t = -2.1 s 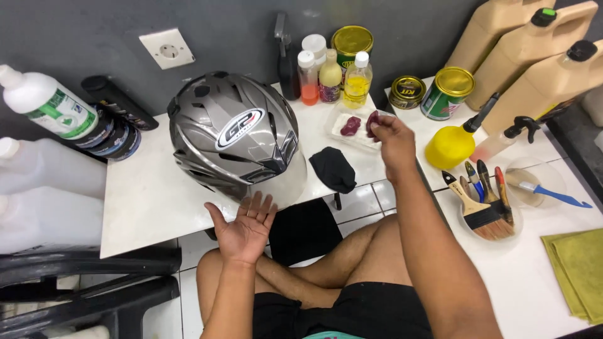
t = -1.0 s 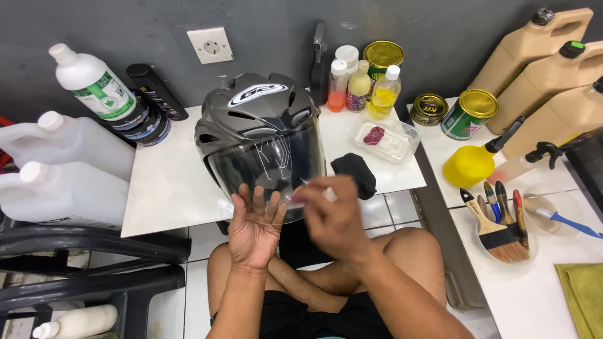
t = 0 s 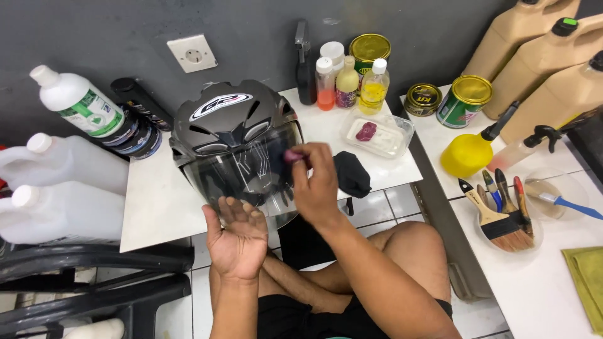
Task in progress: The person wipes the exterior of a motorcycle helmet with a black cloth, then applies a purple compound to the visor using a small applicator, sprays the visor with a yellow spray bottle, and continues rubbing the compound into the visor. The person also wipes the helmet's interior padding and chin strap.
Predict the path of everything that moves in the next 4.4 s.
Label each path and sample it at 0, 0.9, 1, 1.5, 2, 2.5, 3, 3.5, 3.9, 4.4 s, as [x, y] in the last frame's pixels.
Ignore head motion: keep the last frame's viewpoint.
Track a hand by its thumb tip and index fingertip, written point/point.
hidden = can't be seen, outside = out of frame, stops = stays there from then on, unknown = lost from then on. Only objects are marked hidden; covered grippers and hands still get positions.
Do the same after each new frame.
gray motorcycle helmet with visor: [237, 149] [243, 144] [239, 141] [240, 144] [237, 145] [234, 141] [225, 145] [220, 144] stops
purple clay lump: [293, 155] [280, 136] [231, 173] [265, 141] [275, 148] [240, 213] [286, 164] [248, 206] [260, 145] [245, 194]
left hand: [206, 213]/[221, 200] [250, 202]/[248, 182] [248, 198]/[246, 177] [246, 200]/[246, 178] [238, 201]/[243, 181] [218, 202]/[230, 183] [202, 203]/[213, 185] [191, 211]/[201, 194] stops
right hand: [295, 168]/[283, 168] [281, 147]/[271, 139] [256, 169]/[239, 163] [270, 150]/[262, 142] [282, 165]/[266, 159] [259, 204]/[245, 201] [284, 178]/[275, 176] [265, 196]/[255, 199] [267, 161]/[252, 158] [266, 182]/[250, 183]

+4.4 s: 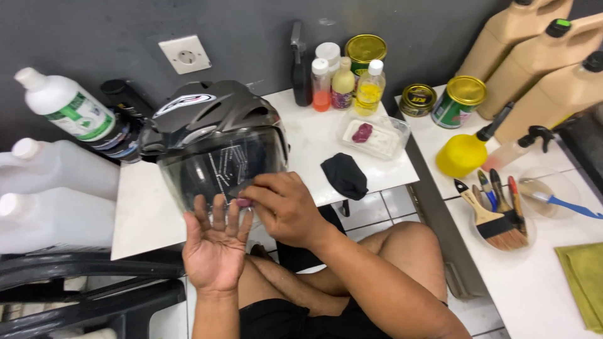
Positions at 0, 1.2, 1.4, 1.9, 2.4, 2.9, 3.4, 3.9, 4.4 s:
gray motorcycle helmet with visor: [217, 147] [222, 141] [224, 147] [224, 147] [226, 149] [232, 147] [222, 150] [226, 147] [226, 140]
purple clay lump: [243, 202] [374, 145] stops
yellow spray bottle: [463, 154] [465, 145] [477, 135] [414, 315] [387, 328] [374, 327] [396, 301] [415, 286] [491, 134]
left hand: [188, 217]/[201, 199] [193, 206]/[205, 189] [196, 206]/[210, 188] [213, 198]/[228, 181] [227, 196]/[243, 173] [248, 185]/[263, 160] [232, 196]/[250, 171] [223, 200]/[235, 182] [205, 204]/[216, 186]
right hand: [264, 189]/[248, 190] [483, 117]/[512, 103] [489, 106]/[513, 78] [359, 242]/[334, 233] [333, 242]/[321, 234] [294, 243]/[302, 224] [325, 222]/[321, 205] [367, 233]/[354, 210] [533, 92]/[551, 61]

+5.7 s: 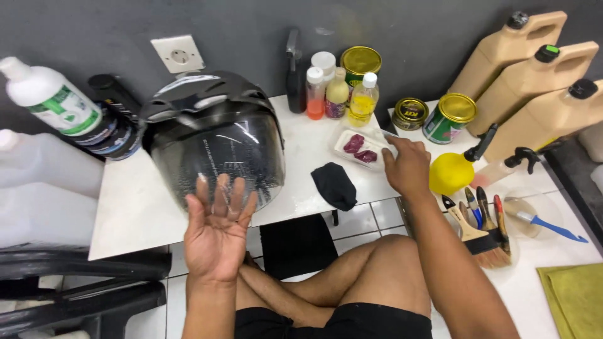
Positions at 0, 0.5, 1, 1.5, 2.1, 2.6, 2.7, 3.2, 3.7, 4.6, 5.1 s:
gray motorcycle helmet with visor: [213, 139] [215, 148] [218, 150] [215, 151] [215, 152] [209, 151] [210, 153] [206, 150] [221, 152] stops
purple clay lump: [367, 156] [364, 156] [291, 157] [211, 199] [190, 200] [237, 159] [215, 187] [237, 141] [247, 139] [266, 135] [245, 166]
left hand: [189, 199]/[202, 182] [196, 199]/[211, 180] [203, 203]/[217, 183] [203, 205]/[217, 187] [203, 204]/[219, 185] [198, 208]/[212, 190] [196, 208]/[208, 190] [197, 208]/[211, 188] [219, 204]/[233, 187] [222, 208]/[237, 194] [212, 211]/[226, 194]
right hand: [387, 152]/[387, 142] [372, 152]/[373, 150] [298, 155]/[291, 149] [228, 181]/[219, 178] [207, 182]/[205, 182] [248, 162]/[245, 155] [232, 179]/[225, 174] [245, 151]/[241, 142] [228, 141]/[231, 136] [266, 145]/[259, 137] [260, 173]/[247, 167]

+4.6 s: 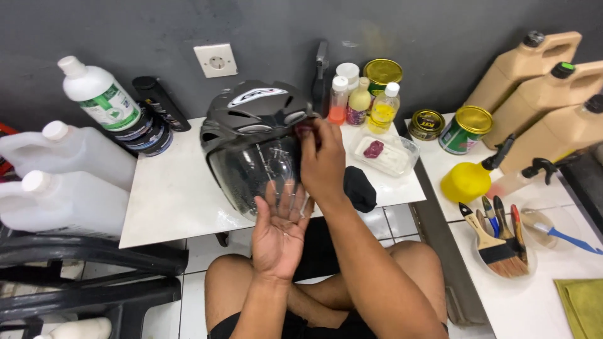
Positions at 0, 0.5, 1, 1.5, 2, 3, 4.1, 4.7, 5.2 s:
gray motorcycle helmet with visor: [261, 147] [257, 147] [252, 148] [249, 146] [239, 146] [252, 144] [278, 135] [285, 130] [278, 134]
purple clay lump: [303, 130] [282, 157] [273, 174] [312, 164] [291, 157] [254, 154] [252, 153] [266, 148] [276, 144]
left hand: [257, 198]/[270, 185] [247, 200]/[260, 185] [238, 201]/[252, 186] [227, 201]/[241, 183] [207, 207]/[224, 192] [244, 199]/[262, 186] [294, 195]/[283, 171] [299, 186]/[290, 168] [258, 185]/[282, 167]
right hand: [301, 140]/[295, 132] [295, 165]/[283, 159] [293, 170]/[283, 167] [311, 173]/[304, 169] [290, 171]/[280, 166] [271, 147]/[273, 140] [262, 149]/[259, 145] [253, 164]/[251, 161] [282, 158]/[275, 151]

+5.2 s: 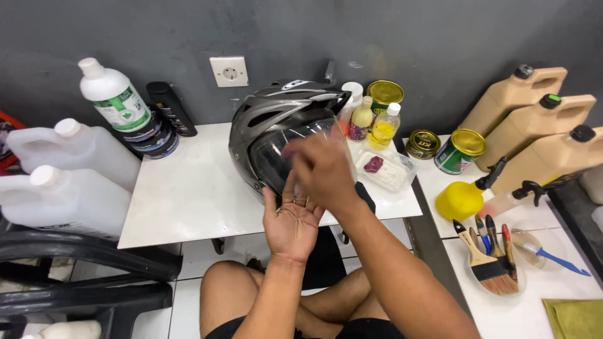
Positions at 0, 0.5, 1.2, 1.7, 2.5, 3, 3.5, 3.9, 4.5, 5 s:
gray motorcycle helmet with visor: [289, 142] [286, 142] [279, 147] [281, 150] [278, 151] [279, 151] [273, 149] [272, 150] [269, 154] [265, 149]
purple clay lump: [289, 151] [318, 156] [322, 179] [332, 153] [302, 143] [275, 201] [341, 173] [332, 171] [321, 158] [277, 183]
left hand: [266, 189]/[291, 173] [260, 192]/[289, 176] [261, 196]/[279, 185] [264, 199]/[280, 189] [263, 204]/[280, 197] [259, 205]/[274, 198] [246, 204]/[262, 197] [237, 204]/[256, 193] [232, 204]/[263, 189] [226, 205]/[257, 194]
right hand: [293, 164]/[288, 157] [311, 171]/[300, 168] [329, 181]/[325, 174] [325, 162]/[322, 156] [297, 154]/[295, 152] [293, 193]/[281, 191] [335, 179]/[332, 173] [329, 176]/[324, 171] [316, 165]/[311, 158] [287, 187]/[282, 179]

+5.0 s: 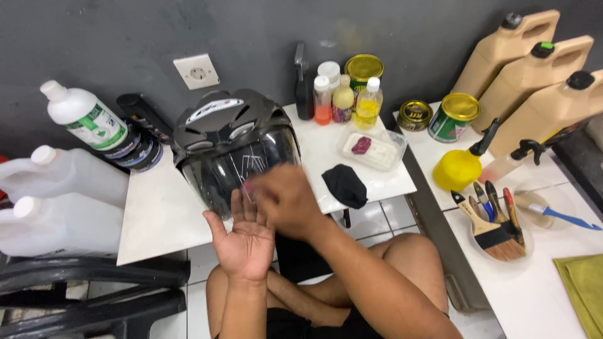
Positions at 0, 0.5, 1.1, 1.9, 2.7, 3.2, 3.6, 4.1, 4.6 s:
gray motorcycle helmet with visor: [236, 153] [231, 155] [224, 156] [241, 150] [244, 149] [243, 150] [246, 148] [253, 148] [254, 147]
purple clay lump: [249, 187] [251, 174] [272, 178] [292, 164] [260, 163] [261, 195] [279, 201] [293, 187] [299, 172]
left hand: [205, 216]/[235, 200] [202, 217]/[230, 201] [195, 219]/[219, 203] [210, 206]/[242, 182] [222, 204]/[256, 183] [217, 208]/[256, 189] [218, 201]/[257, 183] [257, 200]/[259, 229] [250, 145]/[207, 108]
right hand: [260, 190]/[254, 183] [268, 169]/[260, 163] [281, 178]/[276, 173] [286, 172]/[281, 173] [262, 174]/[260, 172] [272, 186]/[266, 180] [276, 204]/[271, 195] [291, 186]/[292, 178] [297, 175]/[298, 169]

